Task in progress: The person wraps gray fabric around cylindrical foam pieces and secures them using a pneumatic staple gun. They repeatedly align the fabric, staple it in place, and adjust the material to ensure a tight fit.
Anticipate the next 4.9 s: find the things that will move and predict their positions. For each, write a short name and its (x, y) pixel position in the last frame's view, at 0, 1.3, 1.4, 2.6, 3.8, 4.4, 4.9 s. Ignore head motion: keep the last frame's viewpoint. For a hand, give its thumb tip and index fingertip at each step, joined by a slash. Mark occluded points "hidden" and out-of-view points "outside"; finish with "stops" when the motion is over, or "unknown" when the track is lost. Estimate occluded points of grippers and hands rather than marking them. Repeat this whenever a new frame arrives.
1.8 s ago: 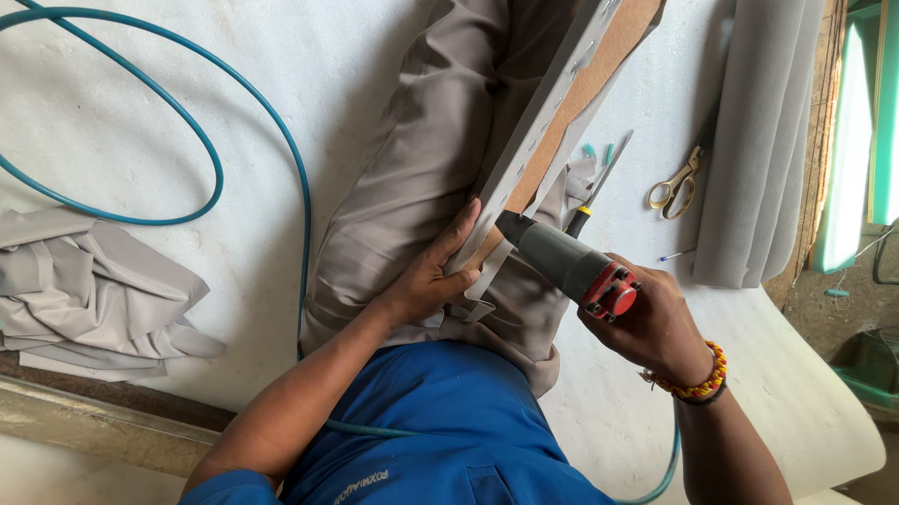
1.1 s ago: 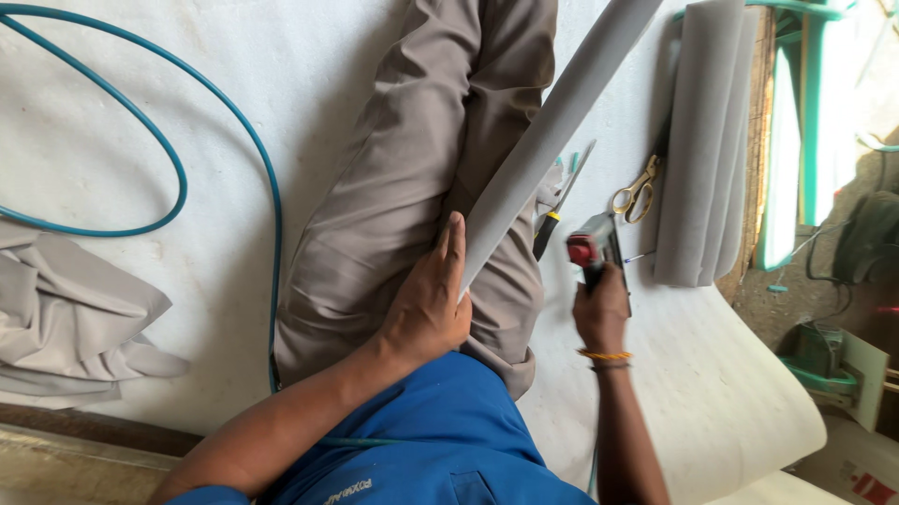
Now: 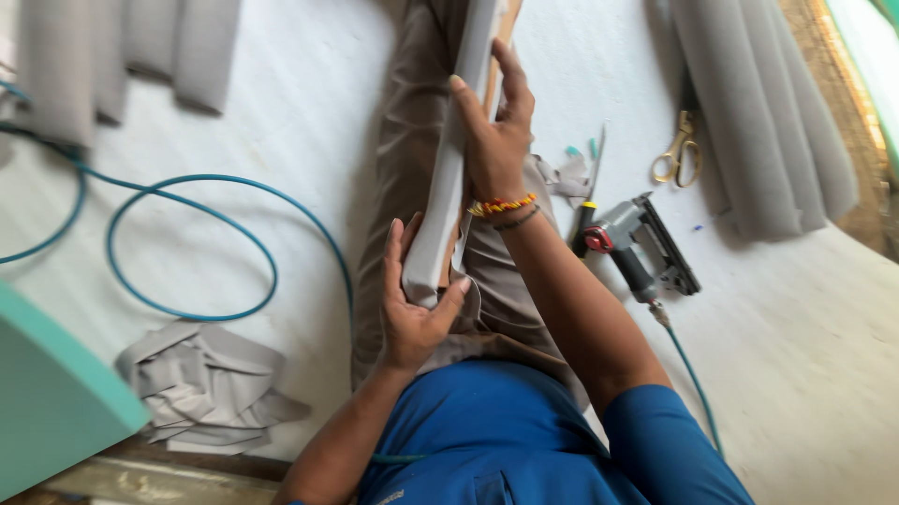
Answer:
gray fabric-wrapped padded board: (471, 98) (449, 117) (445, 116) (430, 124) (420, 98) (425, 84) (411, 97)
gray and red pneumatic staple gun: (641, 250) (641, 250) (641, 250) (627, 229) (512, 258) (480, 206) (466, 225)
left hand: (460, 281)/(400, 219) (437, 254)/(428, 204) (445, 255)/(431, 205) (429, 246)/(391, 200) (441, 254)/(401, 195) (434, 246)/(395, 213) (423, 245)/(398, 212)
right hand: (458, 93)/(499, 44) (445, 142)/(467, 98) (440, 144)/(465, 98) (601, 257)/(634, 239) (553, 292)/(552, 271) (523, 240)/(525, 218) (507, 261)/(510, 242)

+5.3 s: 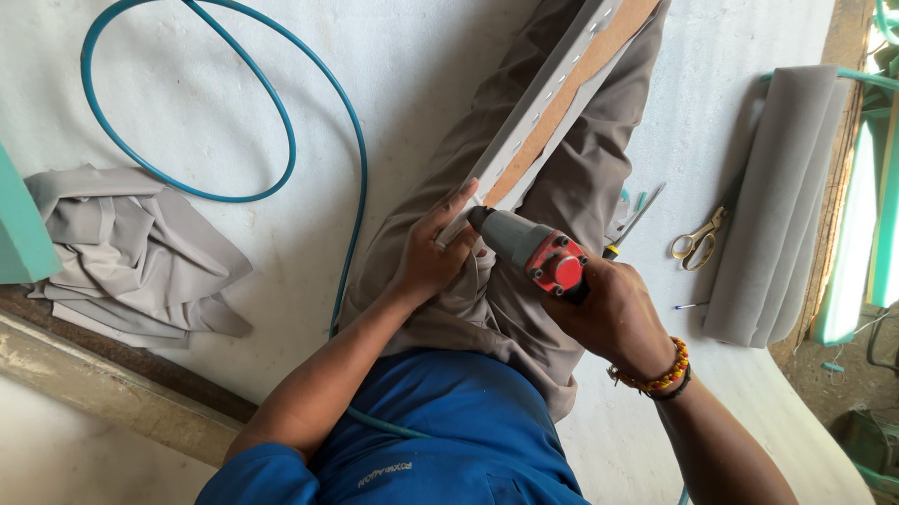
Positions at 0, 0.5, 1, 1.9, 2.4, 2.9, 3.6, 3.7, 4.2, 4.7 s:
gray fabric-wrapped padded board: (559, 90) (577, 110) (628, 109) (649, 105) (646, 102) (666, 136) (687, 341) (681, 328) (691, 239) (836, 248)
gray and red pneumatic staple gun: (535, 251) (679, 283) (651, 332) (632, 352) stops
left hand: (474, 231)/(474, 183) (491, 253)/(458, 190) (486, 245)/(487, 197) (475, 237)/(490, 194) (473, 228)/(494, 195) (481, 252)/(514, 224) (740, 279)/(781, 190) (635, 256)/(606, 236) (539, 244)/(513, 266) (632, 213)/(631, 222)
right hand: (547, 297)/(556, 268) (647, 318)/(684, 304) (639, 334)/(653, 335) (747, 80)/(756, 12) (599, 185)/(614, 122) (691, 157)/(740, 149) (670, 318)/(657, 250) (681, 327)/(654, 264) outside outside

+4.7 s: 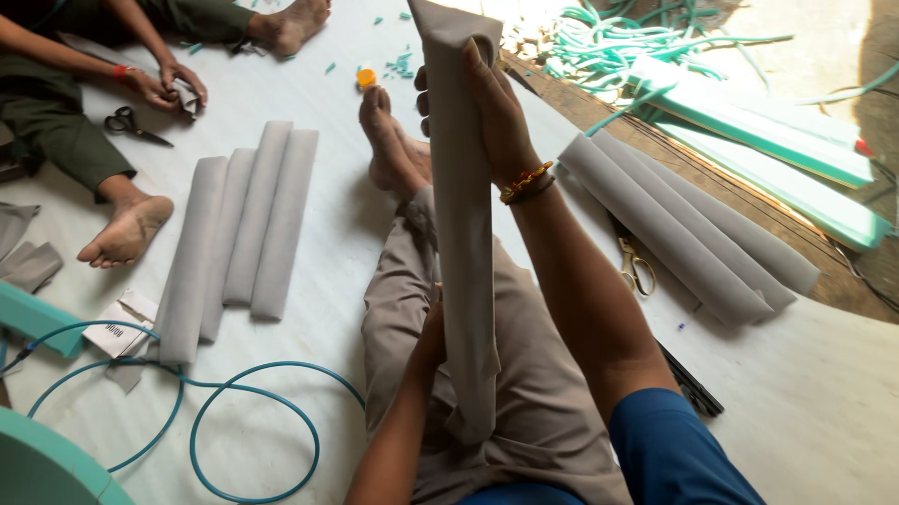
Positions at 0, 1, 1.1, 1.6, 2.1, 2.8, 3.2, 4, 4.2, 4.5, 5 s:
gray fabric-wrapped padded board: (465, 224) (416, 225) (416, 229) (411, 213) (413, 211) (412, 216) stops
left hand: (442, 294)/(470, 293) (395, 227)/(427, 221) (393, 230)/(422, 229) (401, 215)/(388, 195) (403, 210)/(387, 186) (397, 205)/(380, 183) (390, 199)/(376, 181) (386, 194)/(378, 175) (391, 190)/(377, 171) (398, 187)/(377, 164) (403, 193)/(381, 172)
right hand: (478, 54)/(434, 63) (403, 128)/(384, 147) (404, 136)/(384, 162) (401, 146)/(388, 165) (410, 140)/(395, 160) (403, 167)/(401, 181) (403, 164)/(403, 189) stops

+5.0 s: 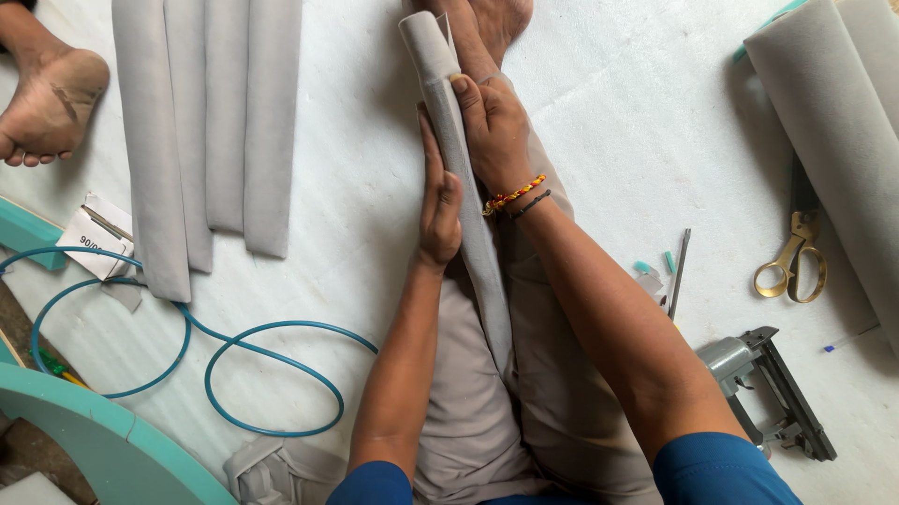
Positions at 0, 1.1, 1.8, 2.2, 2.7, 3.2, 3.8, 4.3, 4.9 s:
gray fabric-wrapped padded board: (469, 196) (460, 209) (454, 220) (458, 208) (461, 195) (463, 183) (458, 221) (456, 274) (489, 256)
gray and red pneumatic staple gun: (756, 387) (756, 387) (717, 390) (809, 332) (580, 78) (544, 84) (671, 241) (663, 344) (672, 292)
left hand: (451, 178)/(422, 109) (464, 172)/(437, 104) (456, 165)/(436, 115) (454, 163)/(443, 103) (462, 163)/(452, 105) (465, 156)/(459, 103) (463, 172)/(448, 121) (450, 147)/(407, 95) (458, 211)/(418, 136)
right hand: (460, 82)/(461, 108) (549, 133)/(562, 147) (675, 423)/(717, 412) (789, 372)/(803, 336) (595, 133)/(596, 97) (582, 123)/(580, 99) (671, 293)/(694, 246) (630, 351)/(643, 333) (463, 21)/(464, 23)

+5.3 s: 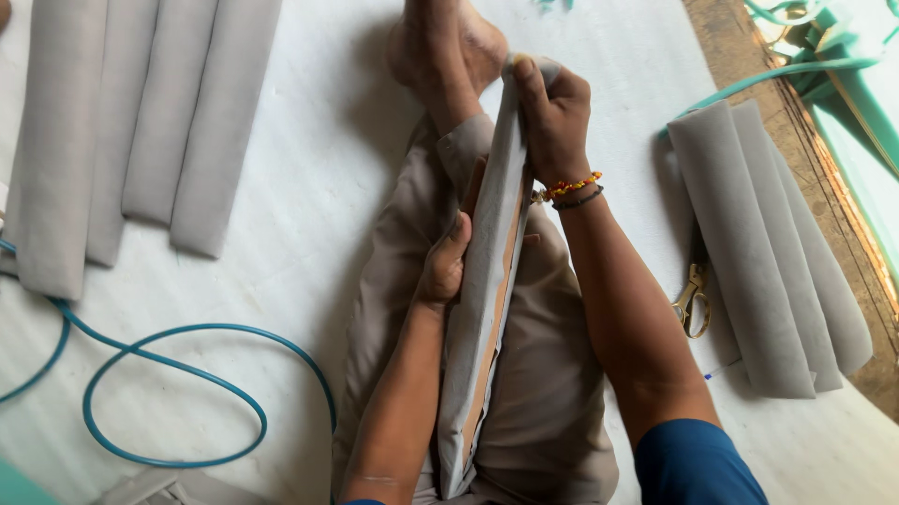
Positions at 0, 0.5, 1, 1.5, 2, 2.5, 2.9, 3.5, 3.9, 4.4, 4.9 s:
gray fabric-wrapped padded board: (492, 267) (486, 262) (486, 265) (483, 257) (475, 253) (483, 251) (482, 258) (490, 283) (491, 292) (494, 289) (495, 286)
gray and red pneumatic staple gun: (657, 304) (657, 304) (657, 304) (657, 304) (657, 304) (657, 304) (657, 304) (627, 300) (639, 313) (607, 164) (611, 159)
left hand: (460, 213)/(504, 177) (473, 221)/(467, 167) (494, 218)/(479, 160) (484, 209)/(466, 150) (447, 179)/(452, 139) (487, 185)/(471, 126) (493, 192)/(492, 129) (502, 213)/(512, 147) (505, 211)/(511, 154) (514, 206)/(525, 163) (511, 211)/(524, 161)
right hand: (527, 62)/(511, 84) (493, 81)/(483, 105) (488, 77)/(477, 104) (507, 109)/(487, 116) (507, 104)/(486, 129) (513, 100)/(488, 126) (504, 102)/(496, 128) (627, 320)/(652, 319) (627, 351)/(645, 326) (625, 214)/(624, 192) (632, 206)/(631, 185)

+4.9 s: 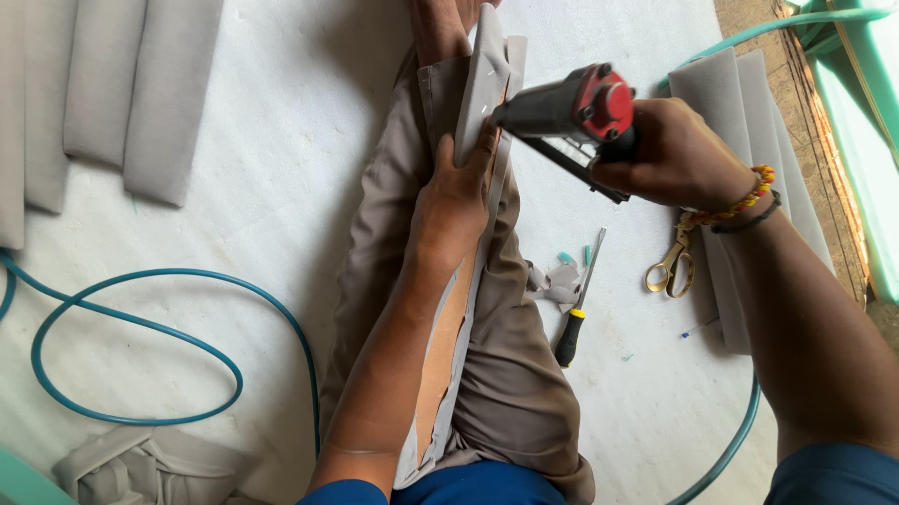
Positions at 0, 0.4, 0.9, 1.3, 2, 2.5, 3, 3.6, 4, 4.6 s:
gray fabric-wrapped padded board: (458, 255) (459, 253) (457, 260) (459, 260) (493, 267) (502, 256) (506, 251) (490, 273) (488, 277) (493, 280)
gray and red pneumatic staple gun: (576, 123) (548, 139) (581, 137) (637, 247) (653, 243) (653, 243) (653, 243) (653, 243) (639, 245) (661, 228)
left hand: (476, 176)/(490, 122) (477, 174)/(493, 137) (480, 180)/(493, 130) (482, 165)/(445, 122) (517, 235)/(515, 158) (495, 217)/(512, 159) (522, 227)/(525, 161) (517, 237)/(542, 177) (512, 246)/(543, 194) (507, 244)/(552, 202)
right hand: (600, 174)/(599, 152) (581, 191)/(584, 170) (598, 187)/(597, 147) (614, 275)/(634, 250) (571, 65)/(559, 70) (567, 51)/(547, 66) (539, 51)/(535, 60) (632, 178)/(641, 153) (585, 275)/(618, 251) (624, 281)/(626, 258)

